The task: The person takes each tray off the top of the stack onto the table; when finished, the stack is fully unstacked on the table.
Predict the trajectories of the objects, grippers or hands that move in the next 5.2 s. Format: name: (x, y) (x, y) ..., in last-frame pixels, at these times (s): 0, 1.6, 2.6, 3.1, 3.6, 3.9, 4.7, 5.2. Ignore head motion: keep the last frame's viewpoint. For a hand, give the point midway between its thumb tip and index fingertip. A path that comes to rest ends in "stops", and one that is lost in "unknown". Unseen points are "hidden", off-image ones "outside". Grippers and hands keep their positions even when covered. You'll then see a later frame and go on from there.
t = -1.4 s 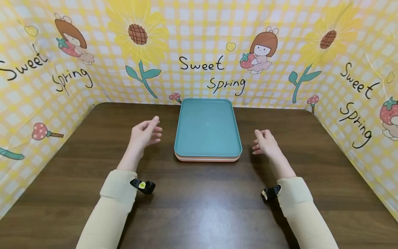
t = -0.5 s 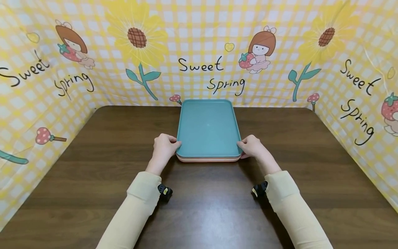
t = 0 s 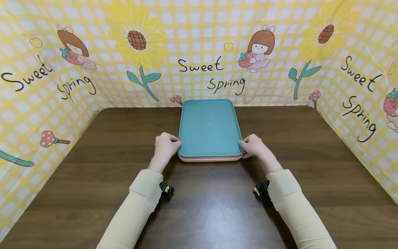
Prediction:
teal tray: (210, 129) (181, 126) hidden hidden hidden (125, 132) stops
left hand: (174, 140) (142, 137) unknown

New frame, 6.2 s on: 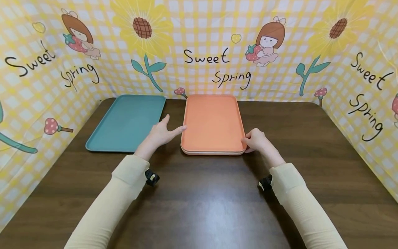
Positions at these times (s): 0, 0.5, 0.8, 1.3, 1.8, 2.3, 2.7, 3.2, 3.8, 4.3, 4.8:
orange tray: (213, 123) (213, 123) (213, 123) (213, 123) (213, 123) (213, 123) (210, 123) (199, 123) (189, 123) (185, 123) (183, 122)
white tray: hidden hidden hidden hidden hidden hidden (210, 152) (198, 153) (188, 153) (182, 152) (180, 152)
orange tray: hidden hidden hidden hidden hidden hidden (210, 155) (199, 155) (188, 156) (183, 155) (180, 154)
left hand: (170, 119) (179, 124) (181, 127) (182, 134) (179, 135) (177, 134) (174, 134) (163, 135) (152, 135) (148, 133) (145, 132)
right hand: (235, 143) (235, 142) (235, 142) (235, 143) (235, 143) (235, 143) (233, 143) (222, 143) (212, 142) (207, 142) (205, 141)

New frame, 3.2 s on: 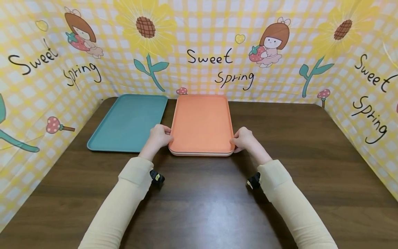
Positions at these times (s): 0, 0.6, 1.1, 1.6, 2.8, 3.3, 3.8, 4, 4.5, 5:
orange tray: (202, 123) (192, 123) (188, 123) (185, 122) (187, 121) (190, 120) (199, 120) (206, 122) (236, 121) (256, 123)
white tray: (201, 154) (191, 154) (185, 153) (183, 152) (185, 124) stops
orange tray: (201, 156) (191, 156) (185, 155) (183, 154) hidden hidden hidden hidden hidden hidden
left hand: (166, 135) (155, 135) (150, 133) (148, 132) (148, 133) stops
right hand: (225, 144) (214, 143) (210, 143) (207, 142) (212, 137) (212, 135) (221, 133) (228, 134) (258, 136) (278, 140)

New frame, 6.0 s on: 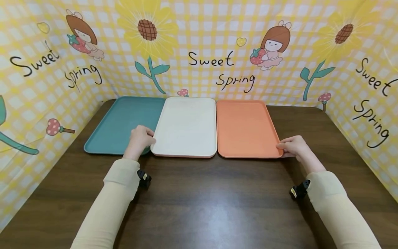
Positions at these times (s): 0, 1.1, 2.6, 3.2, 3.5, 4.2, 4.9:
right hand: (269, 145) (267, 146) (244, 129) (217, 130) (208, 133) (207, 144) (210, 143)

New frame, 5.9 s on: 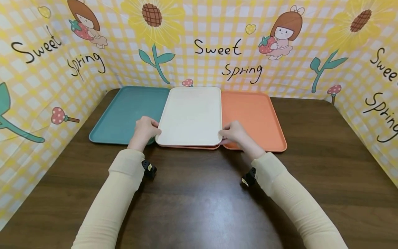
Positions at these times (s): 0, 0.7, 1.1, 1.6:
white tray: (191, 116) (195, 117) (204, 118) (229, 115)
right hand: (212, 135) (217, 135) (226, 134) (250, 133)

